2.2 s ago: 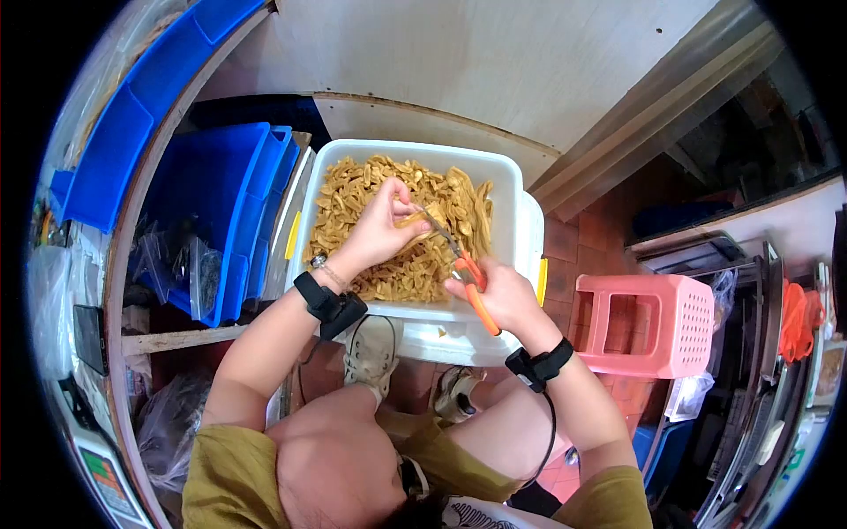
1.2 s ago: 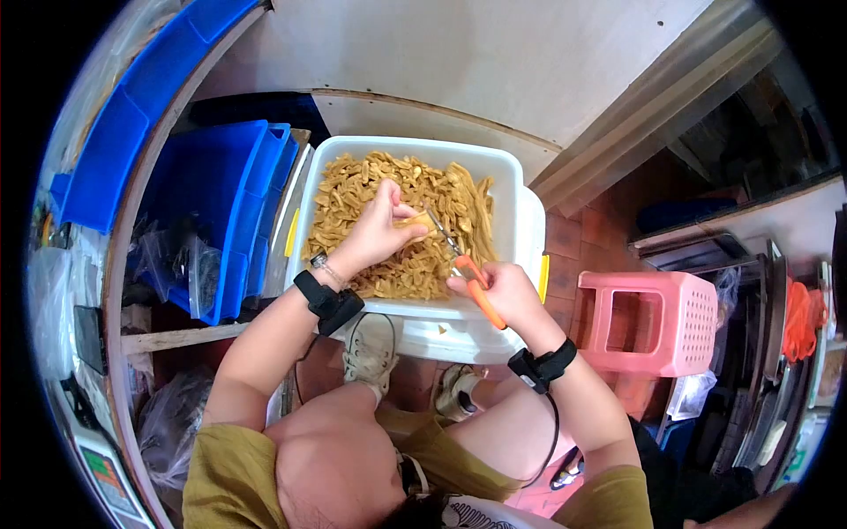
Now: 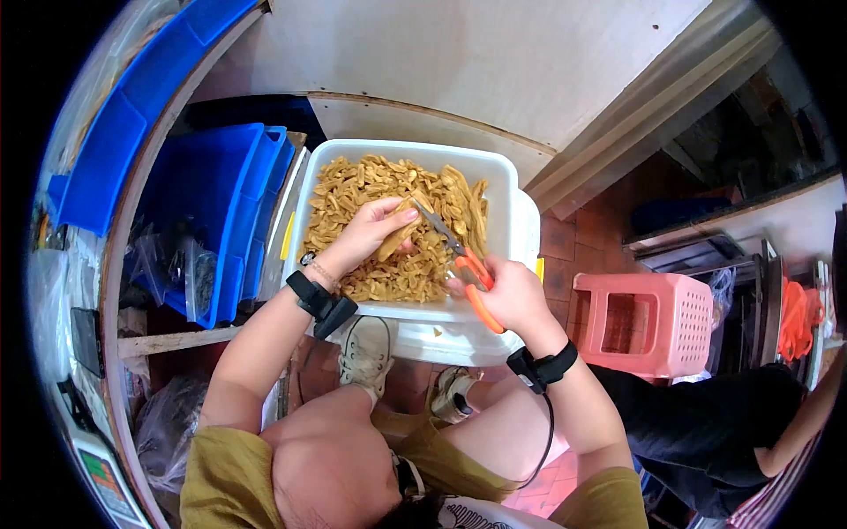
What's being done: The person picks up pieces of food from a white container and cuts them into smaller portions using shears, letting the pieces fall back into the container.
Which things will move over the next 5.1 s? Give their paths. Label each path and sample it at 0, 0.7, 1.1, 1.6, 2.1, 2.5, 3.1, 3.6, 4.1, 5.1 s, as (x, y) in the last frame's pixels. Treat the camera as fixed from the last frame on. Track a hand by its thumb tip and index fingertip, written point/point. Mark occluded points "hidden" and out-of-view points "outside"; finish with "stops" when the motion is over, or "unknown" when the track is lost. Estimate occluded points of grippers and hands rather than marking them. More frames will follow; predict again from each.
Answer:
orange-handled shears: (464, 261) (469, 262) (463, 267) (469, 268) (479, 279) (477, 273) (472, 271) (465, 269) (451, 271) (443, 275)
golden-brown food strip: (400, 229) (399, 223) (407, 232) (416, 243) (413, 242) (410, 227) (422, 236) (407, 221) (411, 231) (402, 241)
left hand: (414, 206)/(423, 212) (418, 209)/(424, 211) (423, 222)/(426, 227) (431, 227)/(433, 236) (426, 233)/(429, 242) (424, 212)/(432, 214) (438, 228)/(445, 230) (427, 218)/(427, 224) (422, 239)/(418, 241) (412, 235)/(411, 244)
right hand: (451, 283)/(487, 281) (452, 282)/(478, 285) (452, 287)/(470, 275) (453, 289)/(489, 291) (462, 299)/(501, 312) (459, 296)/(492, 302) (453, 289)/(481, 284) (448, 290)/(480, 292) (436, 292)/(466, 300) (432, 296)/(463, 307)

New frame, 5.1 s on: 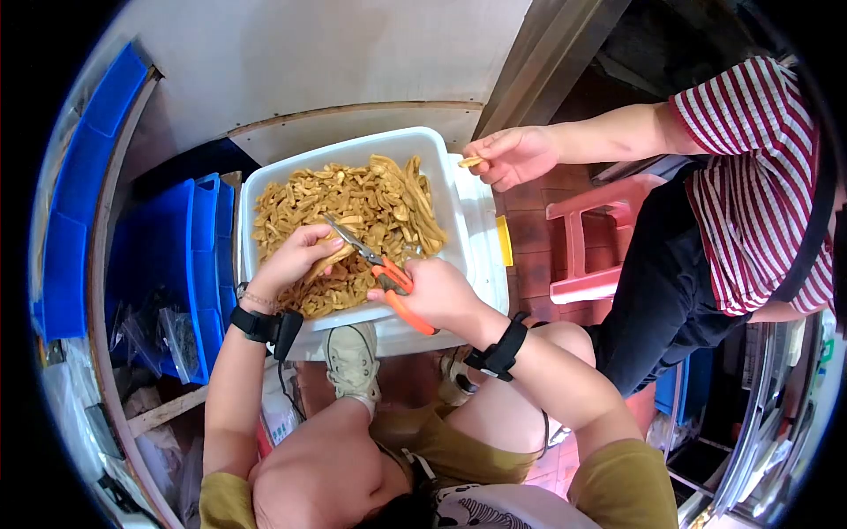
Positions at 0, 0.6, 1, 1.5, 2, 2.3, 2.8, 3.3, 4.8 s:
orange-handled shears: (383, 268) (390, 255) (394, 256) (393, 253) (399, 260) (394, 257) (397, 250) (402, 249) (394, 248)
golden-brown food strip: (336, 247) (322, 234) (325, 225) (324, 224) (337, 234) (325, 230) (332, 232) (320, 220) (332, 219)
left hand: (343, 238)/(347, 247) (329, 219)/(337, 209) (329, 217)/(339, 209) (335, 215)/(342, 207) (352, 235)/(355, 229) (338, 227)/(344, 221) (339, 231)/(343, 226) (322, 210)/(317, 199) (333, 210)/(326, 202)
right hand: (374, 294)/(415, 294) (376, 285)/(416, 271) (382, 289)/(423, 272) (378, 284)/(413, 273) (382, 288)/(413, 274) (384, 285)/(428, 284) (384, 279)/(429, 272) (391, 278)/(434, 264) (381, 278)/(414, 224)

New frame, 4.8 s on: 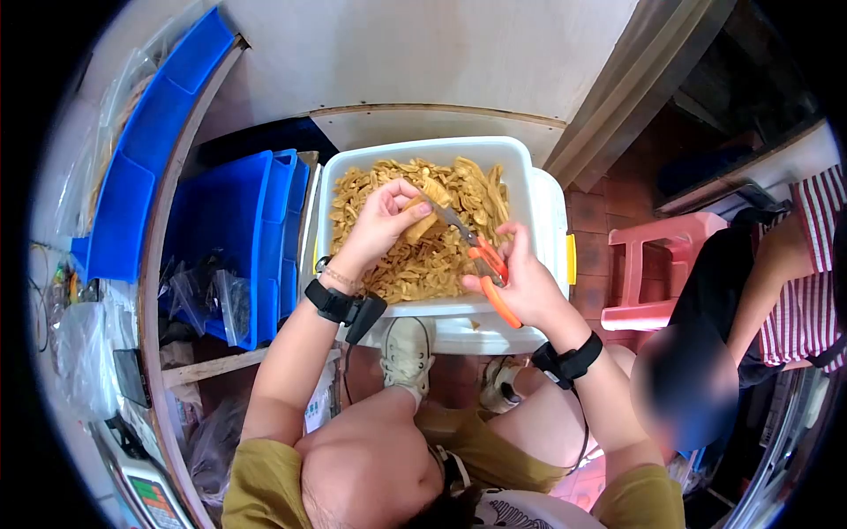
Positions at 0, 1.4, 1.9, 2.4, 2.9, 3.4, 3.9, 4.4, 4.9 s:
golden-brown food strip: (423, 213) (414, 211) (418, 213) (421, 212) (405, 212) (420, 222) (419, 213) (420, 213) (426, 219)
left hand: (426, 205)/(420, 195) (429, 204)/(411, 181) (435, 216)/(412, 188) (428, 217)/(407, 188) (412, 200)/(411, 186) (432, 215)/(434, 203) (430, 206)/(404, 184) (434, 211)/(408, 188) (438, 216)/(411, 193)
right hand: (464, 277)/(501, 231) (463, 278)/(502, 251) (462, 277)/(502, 247) (457, 273)/(503, 246) (466, 277)/(511, 245) (465, 279)/(507, 247) (467, 279)/(505, 252) (464, 275)/(505, 246) (466, 271)/(507, 242)

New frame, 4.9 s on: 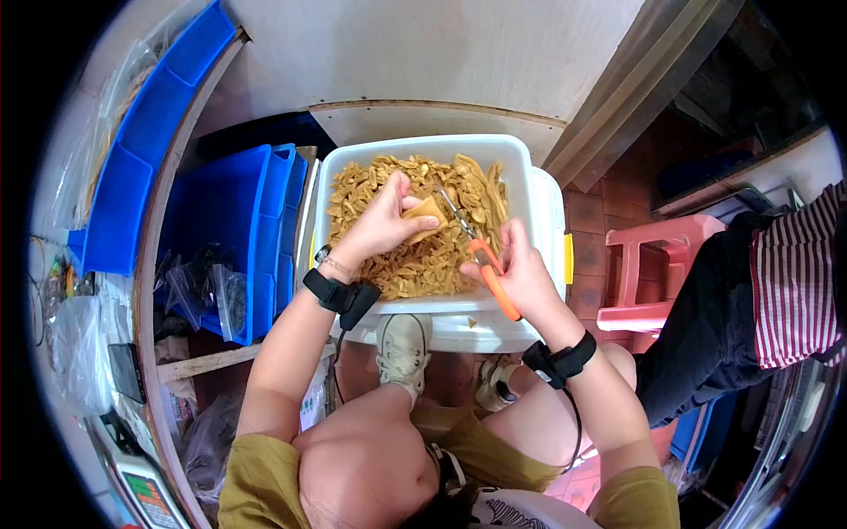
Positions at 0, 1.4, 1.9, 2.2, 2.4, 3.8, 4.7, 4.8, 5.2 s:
golden-brown food strip: (425, 216) (419, 208) (419, 199) (419, 193) (422, 195) (424, 204) (429, 217) (435, 224) (429, 219)
left hand: (437, 213)/(410, 190) (421, 189)/(425, 181) (432, 192)/(439, 189) (432, 187)/(437, 186) (432, 189)/(438, 190) (420, 200)/(426, 191) (430, 210)/(433, 205) (437, 219)/(441, 215) (431, 216)/(432, 213)

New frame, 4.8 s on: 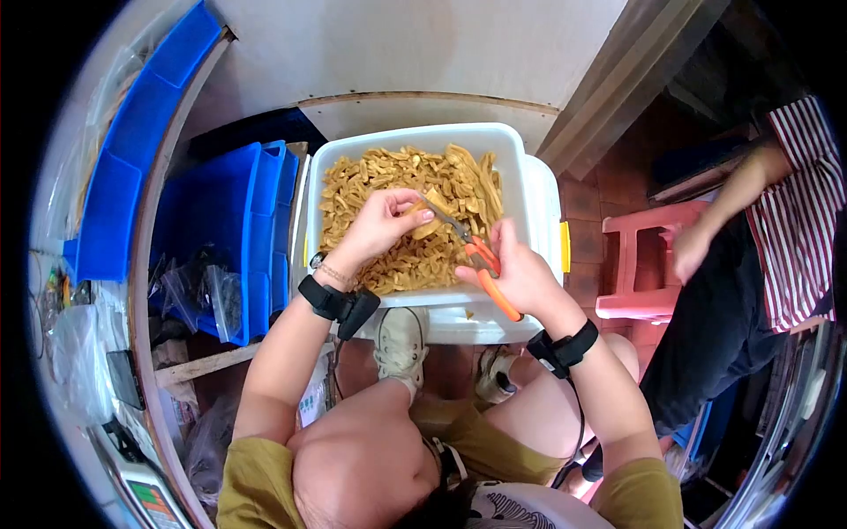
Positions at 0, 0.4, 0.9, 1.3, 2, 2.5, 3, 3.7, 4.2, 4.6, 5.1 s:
orange-handled shears: (475, 246) (475, 246) (472, 245) (480, 238) (472, 242) (477, 242) (474, 244) (473, 244) (475, 249) (495, 252) (488, 251)
golden-brown food strip: (427, 216) (421, 211) (425, 221) (405, 194) (411, 199) (408, 192) (405, 195) (414, 217) (419, 230) (415, 204) (413, 191)
left hand: (430, 210)/(433, 206) (423, 207)/(424, 204) (431, 216)/(430, 214) (405, 184)/(411, 179) (410, 190)/(421, 183) (413, 183)/(420, 183) (413, 186)/(421, 192) (426, 210)/(420, 221) (430, 223)/(427, 233) (418, 195)/(427, 203) (421, 189)/(428, 187)
right hand: (461, 269)/(499, 240) (458, 267)/(497, 235) (460, 263)/(496, 236) (464, 258)/(506, 232) (461, 267)/(501, 236) (463, 264)/(504, 234) (456, 265)/(498, 237) (461, 266)/(499, 234) (464, 273)/(497, 242) (483, 276)/(519, 245) (479, 275)/(514, 243)

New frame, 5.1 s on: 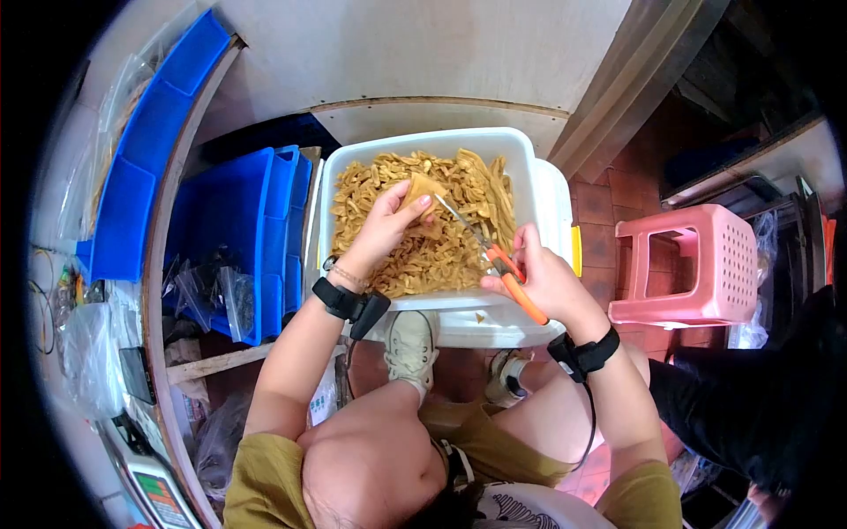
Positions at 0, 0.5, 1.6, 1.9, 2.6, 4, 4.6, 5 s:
golden-brown food strip: (422, 196) (430, 207) (430, 222) (426, 218) (426, 205) (427, 214) (425, 217) (418, 217)
left hand: (429, 194)/(437, 192) (441, 207)/(448, 208) (448, 233)/(455, 222) (443, 227)/(445, 220) (429, 205)/(438, 202) (440, 217)/(440, 223) (433, 224)/(431, 222) (418, 208)/(423, 210)
right hand: (487, 280)/(522, 248) (474, 274)/(512, 243) (475, 278)/(512, 238) (477, 269)/(515, 238) (485, 278)/(519, 242) (473, 275)/(512, 240) (475, 280)/(507, 245) (469, 276)/(503, 247)

